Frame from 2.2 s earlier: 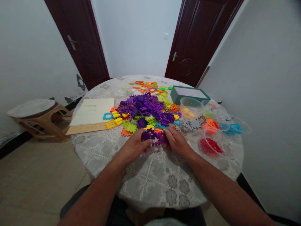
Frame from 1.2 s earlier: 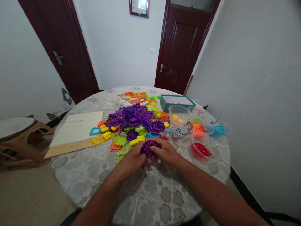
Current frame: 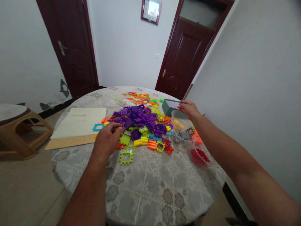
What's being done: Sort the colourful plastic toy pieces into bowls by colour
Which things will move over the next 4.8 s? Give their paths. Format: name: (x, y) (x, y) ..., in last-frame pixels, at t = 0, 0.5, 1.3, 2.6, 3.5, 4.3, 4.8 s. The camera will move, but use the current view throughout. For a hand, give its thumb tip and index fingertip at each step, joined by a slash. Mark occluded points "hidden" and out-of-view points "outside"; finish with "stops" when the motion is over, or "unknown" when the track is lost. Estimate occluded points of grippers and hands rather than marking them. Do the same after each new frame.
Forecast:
lime lattice tile: hidden hidden hidden hidden hidden (146, 134) (153, 138)
left hand: (123, 128)/(122, 128) (120, 138)/(122, 135) (137, 147)/(141, 142) (149, 144)/(146, 145) (127, 133)/(125, 136) (124, 135)/(125, 131) (128, 137)/(128, 133)
right hand: (178, 106)/(179, 102) (155, 149)/(152, 145) (155, 145)/(153, 139) (202, 134)/(199, 126) (153, 140)/(149, 136) (152, 142)/(149, 136) (155, 143)/(152, 135)

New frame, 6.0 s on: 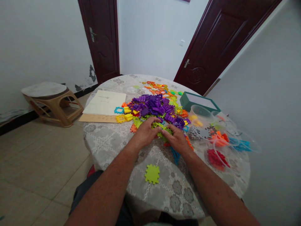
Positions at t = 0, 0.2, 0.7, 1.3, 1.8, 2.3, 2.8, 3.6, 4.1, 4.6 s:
solid lime square tile: (152, 174) (152, 174) (152, 174) (152, 174) (150, 173) (151, 172) (156, 172) (162, 137) (165, 133) hidden
lime lattice tile: (161, 128) (157, 127) (158, 126) (150, 120) (145, 119) (147, 119) (147, 120) (151, 125) (158, 127) (157, 128)
left hand: (160, 128)/(161, 123) (156, 126)/(158, 121) (161, 130)/(160, 121) (150, 123)/(149, 114) (148, 119)/(145, 112) (150, 120)/(148, 113) (147, 121)/(146, 113) (153, 127)/(152, 118) (164, 133)/(160, 121) (163, 133)/(157, 120)
right hand: (162, 131)/(164, 132) (163, 131)/(164, 132) (162, 131)/(165, 131) (161, 148)/(161, 146) (152, 185)/(149, 167) (152, 181)/(148, 167) (162, 179)/(150, 166) (166, 137)/(164, 134) (166, 130)/(166, 128) unknown

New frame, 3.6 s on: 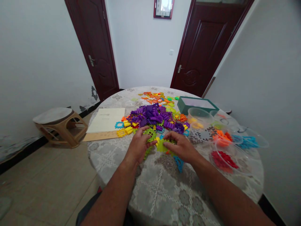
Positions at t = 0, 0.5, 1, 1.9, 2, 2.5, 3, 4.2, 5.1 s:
solid lime square tile: (162, 146) (165, 141) hidden hidden hidden (168, 135) (225, 113) hidden hidden
lime lattice tile: (150, 135) (157, 137) (156, 137) (160, 137) (161, 137) (167, 135) (225, 113) hidden hidden
orange square tile: (191, 148) (191, 148) (191, 148) (191, 148) (191, 148) (191, 148) (191, 148) hidden (159, 147)
magenta square frame tile: (185, 153) (185, 153) (185, 153) (185, 153) (185, 153) (185, 153) (185, 153) (185, 153) (163, 140)
left hand: (152, 137)/(150, 128) (163, 141)/(158, 130) (162, 141)/(156, 129) (166, 144)/(160, 128) (165, 143)/(160, 128) (172, 142)/(161, 126) (157, 128)/(150, 122) (141, 138)/(134, 131) (150, 156)/(148, 146)
right hand: (165, 145)/(163, 142) (165, 138)/(165, 136) unknown

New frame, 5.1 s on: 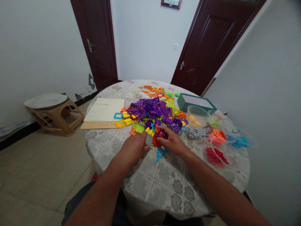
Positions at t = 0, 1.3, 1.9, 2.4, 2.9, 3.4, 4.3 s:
orange square tile: (157, 140) (161, 138) (161, 134) (164, 132) (163, 134) (162, 135) (164, 131)
magenta square frame tile: (161, 134) (154, 132) (148, 128) (151, 130) (152, 129) (147, 125) (151, 123)
left hand: (147, 148)/(146, 138) (155, 133)/(157, 134) (153, 127)/(151, 124) (154, 133)/(153, 124) (157, 131)/(154, 124) (153, 125)/(150, 120) (156, 125)/(152, 120)
right hand: (159, 140)/(157, 128) (165, 136)/(163, 133) (165, 137)/(164, 138) (169, 132)/(167, 128) (168, 135)/(165, 130) (168, 134)/(165, 133) (162, 136)/(163, 135)

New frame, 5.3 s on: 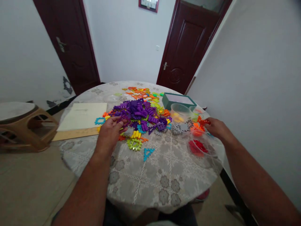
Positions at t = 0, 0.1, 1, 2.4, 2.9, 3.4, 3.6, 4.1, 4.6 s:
orange square tile: (202, 122) (197, 126) stops
magenta square frame tile: (121, 122) (118, 123) (110, 125) (118, 125) (117, 126) (118, 129) (118, 130) (118, 133) (118, 133)
grey toothed tile: (128, 132) (128, 132) (125, 133) (180, 121) hidden hidden hidden hidden hidden
blue triangle tile: (148, 153) (148, 153) (148, 153) (148, 153) (148, 153) (147, 154) (149, 137) (146, 135) (150, 141)
blue square lattice tile: hidden hidden hidden (144, 134) (144, 134) (144, 134) (144, 134) (144, 133) (147, 140)
left hand: (123, 123)/(121, 119) (121, 121)/(119, 118) (116, 124)/(115, 119) (119, 126)/(120, 120) (117, 127)/(119, 120) (118, 129)/(118, 125) (118, 129)/(118, 126) (128, 154)/(134, 143) (128, 156)/(133, 150)
right hand: (205, 124)/(204, 123) (206, 123)/(205, 120) (131, 139)/(129, 132) (181, 124)/(181, 120) (172, 129)/(170, 123) (151, 155)/(150, 152) (150, 143)/(146, 139) (145, 137)/(145, 138) (150, 145)/(149, 143)

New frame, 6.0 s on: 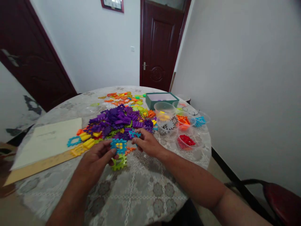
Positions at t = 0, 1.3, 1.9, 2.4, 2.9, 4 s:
lime square frame tile: (119, 163) (119, 163) (124, 164) (127, 159) (127, 161) (149, 154)
blue triangle tile: (135, 134) (199, 111) hidden hidden hidden hidden
right hand: (131, 141)/(133, 137) (198, 112)/(200, 109) (148, 150)/(146, 146) (130, 162)/(132, 152) (130, 164)/(130, 154) (150, 155)/(147, 145)

